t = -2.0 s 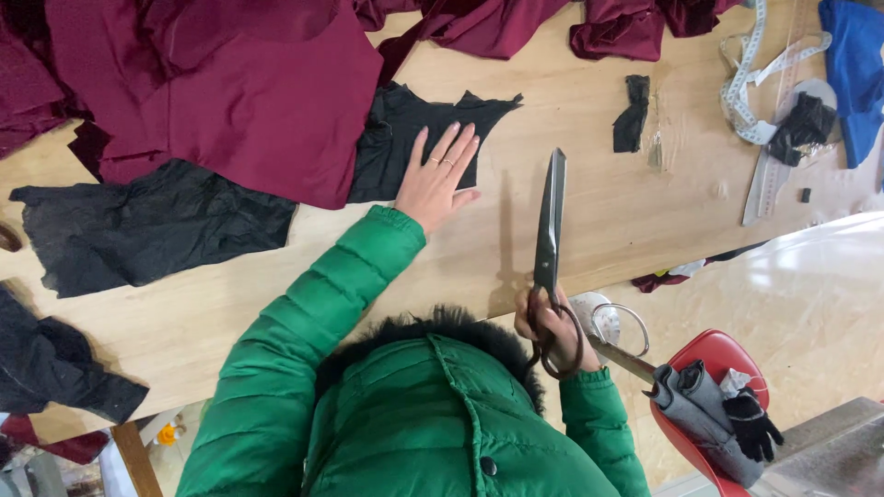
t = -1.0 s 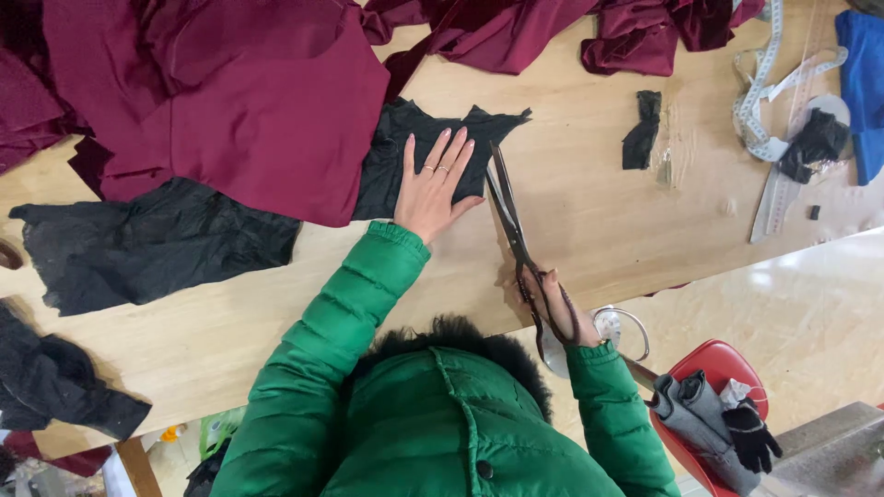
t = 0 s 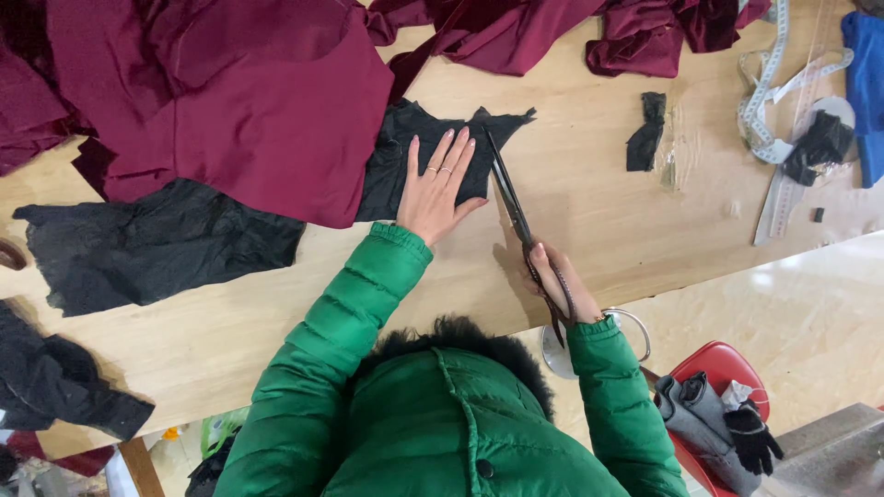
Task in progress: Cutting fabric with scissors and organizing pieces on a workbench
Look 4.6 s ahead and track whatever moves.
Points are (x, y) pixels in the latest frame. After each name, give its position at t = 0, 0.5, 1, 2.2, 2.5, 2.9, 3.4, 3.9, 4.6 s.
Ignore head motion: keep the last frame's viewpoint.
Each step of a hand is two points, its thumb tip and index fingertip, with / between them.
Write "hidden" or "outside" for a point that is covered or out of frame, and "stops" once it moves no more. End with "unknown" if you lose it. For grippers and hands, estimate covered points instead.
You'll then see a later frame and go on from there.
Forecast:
large tailor's scissors: (522, 228) (523, 288) (492, 301) (480, 281) (475, 276) (468, 273) (454, 264) (447, 262) (442, 251)
long black fabric piece: (394, 160) (400, 158) (405, 161) (415, 157) stops
left hand: (489, 201)/(474, 140) (453, 244)/(449, 194) (452, 250)/(455, 204) (461, 250)/(468, 206) (461, 250)/(466, 204) (464, 247)/(463, 203) stops
right hand: (537, 244)/(515, 249) (560, 305)/(509, 329) (524, 318)/(480, 328) (495, 306)/(460, 303) (491, 304)/(461, 314) (482, 305)/(447, 301) (460, 294)/(434, 277) (450, 290)/(427, 272) (433, 278)/(416, 261)

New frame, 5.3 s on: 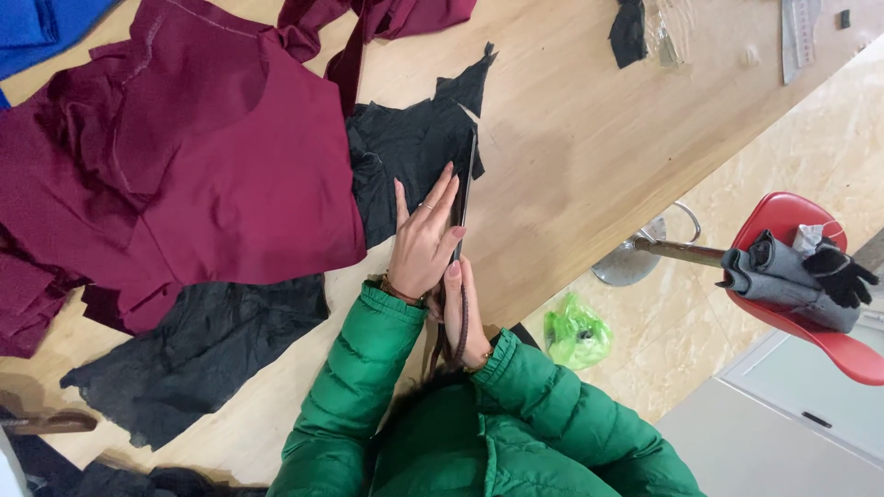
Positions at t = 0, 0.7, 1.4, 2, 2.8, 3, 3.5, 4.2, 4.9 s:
large tailor's scissors: (459, 235) (453, 228) (451, 224) (448, 224) (663, 237) (661, 237) (679, 206) (633, 225) (544, 300)
long black fabric piece: (394, 156) (392, 154) (390, 154) (391, 159) (407, 162) (410, 181) (410, 181) (410, 181) (395, 180)
curved black fabric piece: hidden hidden hidden hidden hidden hidden (450, 155) (599, 127) (599, 127)
left hand: (467, 226)/(458, 176) (440, 210)/(449, 171) (437, 210)/(448, 173) (435, 211)/(447, 173) (435, 193)/(418, 175) (438, 175)/(407, 157) (471, 172)/(461, 178) (486, 223)/(469, 199) (480, 218)/(471, 185)
right hand: (457, 266)/(436, 256) (452, 261)/(429, 254) (453, 254)/(430, 247) (451, 249)/(427, 256) (658, 261)/(636, 233) (669, 264)/(627, 248) (694, 234)/(645, 224) (667, 257)/(610, 218) (589, 309)/(536, 337)

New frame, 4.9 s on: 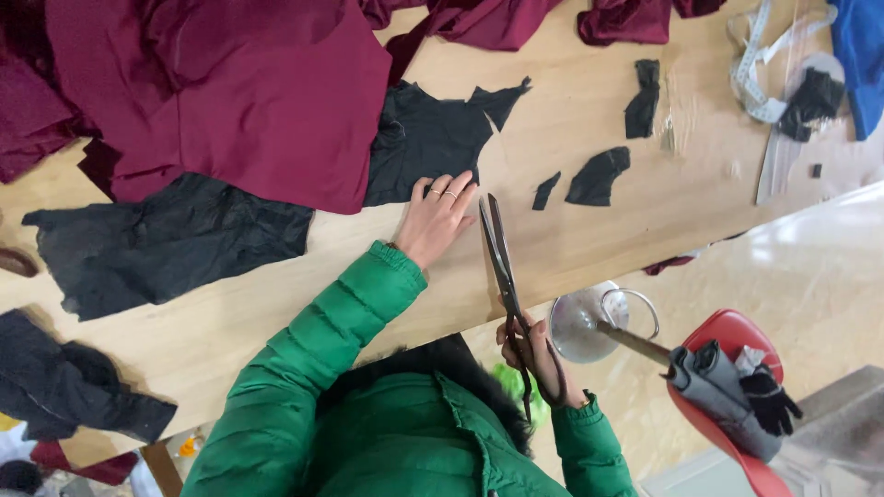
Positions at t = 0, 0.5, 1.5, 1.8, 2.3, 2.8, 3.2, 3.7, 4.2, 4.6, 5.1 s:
large tailor's scissors: (508, 294) (504, 285) (500, 279) (501, 284) (498, 272) (495, 269) (492, 266) (488, 264) (480, 260) (479, 261) (489, 286)
left hand: (472, 219)/(475, 186) (470, 209)/(471, 197) (471, 185)/(469, 186) (471, 184)/(467, 190) (474, 185)/(463, 194) (473, 183)/(458, 196) (472, 185)/(460, 196) (472, 188)/(467, 194) (471, 189)/(473, 191) (471, 190)/(473, 191) (444, 203)/(451, 184)
right hand: (546, 308)/(490, 330) (537, 294)/(486, 318) (533, 299)/(484, 303) (531, 308)/(482, 312) (515, 294)/(484, 279) (504, 295)/(482, 277) (500, 293)/(480, 271) (503, 288)/(474, 274) (488, 286)/(464, 271) (489, 282)/(460, 266) (515, 310)/(469, 306)

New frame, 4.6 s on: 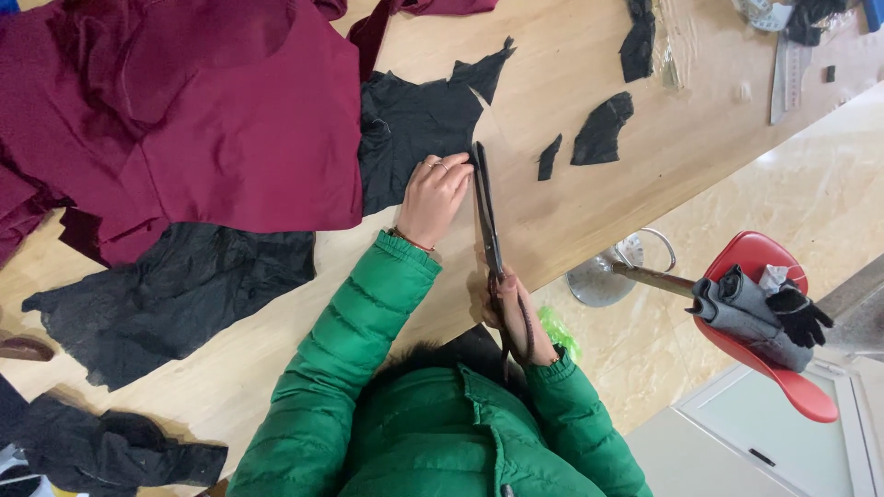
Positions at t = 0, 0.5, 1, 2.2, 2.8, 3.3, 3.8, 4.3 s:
large tailor's scissors: (493, 251) (508, 275) (508, 269) (504, 260) (500, 257) (498, 266) (491, 260) (479, 256)
left hand: (469, 174)/(472, 175) (444, 195)/(447, 173) (463, 202)/(463, 176) (462, 198)/(464, 180) (460, 199)/(465, 182) (458, 194)/(460, 174) (449, 188)/(451, 171) (442, 181)/(442, 175)
right hand: (508, 273)/(474, 259) (541, 297)/(490, 298) (540, 283)/(494, 298) (518, 288)/(493, 267) (511, 283)/(487, 266) (522, 290)/(488, 274) (507, 288)/(479, 268) (490, 285)/(467, 265)

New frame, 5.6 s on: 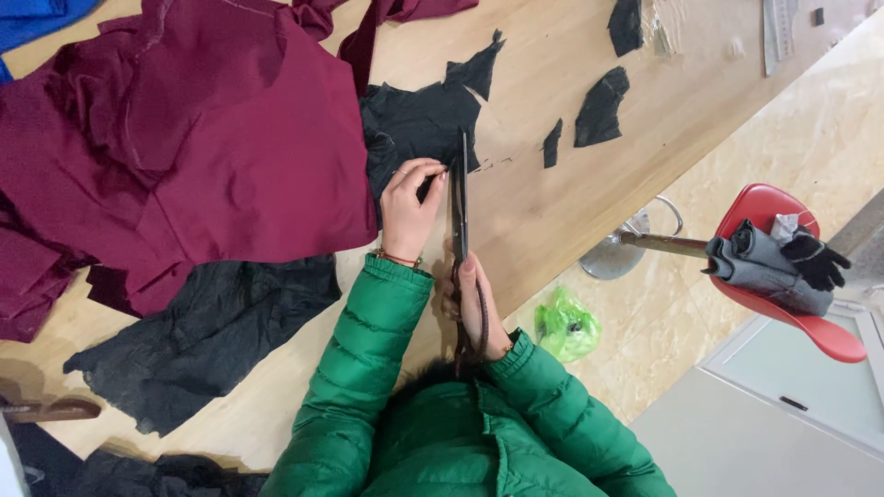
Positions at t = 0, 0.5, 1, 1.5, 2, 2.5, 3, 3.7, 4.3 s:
large tailor's scissors: (461, 235) (450, 222) (445, 212) (444, 206) (441, 197) (441, 195) (442, 192) (620, 222) (698, 89)
long black fabric piece: (410, 131) (406, 129) (406, 130) (407, 130) (405, 131) (405, 131) (405, 131) (410, 131) (405, 158)
narrow curved black fabric strip: hidden hidden hidden hidden hidden hidden hidden (476, 147) (479, 128)
left hand: (441, 173)/(444, 172) (431, 169)/(434, 166) (420, 171)/(421, 167) (421, 171)/(422, 169) (420, 174)/(422, 169) (421, 175)/(420, 172) (422, 177)/(421, 174) (420, 174)/(418, 158) (482, 149)/(475, 141)
right hand: (470, 257)/(441, 248) (456, 245)/(432, 235) (446, 235)/(425, 230) (445, 226)/(421, 246) (441, 214)/(418, 236) (442, 215)/(420, 207) (446, 212)/(420, 208) (608, 239)/(586, 232) (669, 126)/(704, 90)

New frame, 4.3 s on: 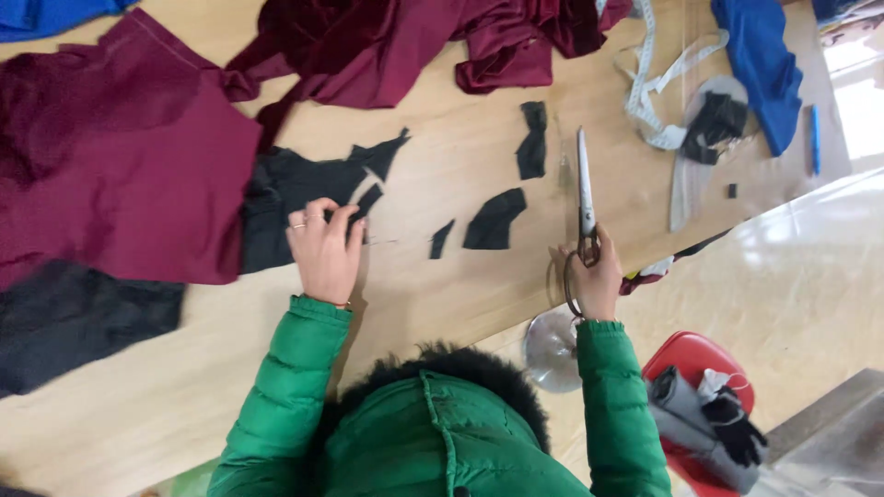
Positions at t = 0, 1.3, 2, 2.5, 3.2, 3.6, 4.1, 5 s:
large tailor's scissors: (587, 221) (601, 173) stops
long black fabric piece: (283, 193) (283, 193) (283, 193) (283, 193) (283, 193) (283, 193) (125, 294) (99, 297)
large maroon fabric piece: (124, 173) (124, 173) (124, 173) (124, 173) (124, 173) (124, 173) (136, 161) (71, 132)
small black fabric sliver: (441, 240) (441, 240) (441, 240) (441, 240) (446, 237) (500, 196) stops
curved black fabric piece: (493, 221) (503, 215) (654, 152) (719, 131) stops
narrow curved black fabric strip: (366, 202) (505, 202) hidden hidden hidden hidden hidden hidden
left hand: (361, 221)/(354, 212) (494, 219)/(494, 183) (480, 228)/(475, 199) (414, 260)/(409, 246) (287, 335)/(273, 327) (193, 365)/(174, 359) (160, 344)/(70, 326) outside
right hand: (560, 248)/(597, 224) (519, 192)/(512, 180) (680, 156)/(690, 149) (781, 160)/(805, 151) (401, 290)/(392, 247) (429, 205)/(439, 160) (223, 267)/(174, 236) (256, 194)/(271, 137)

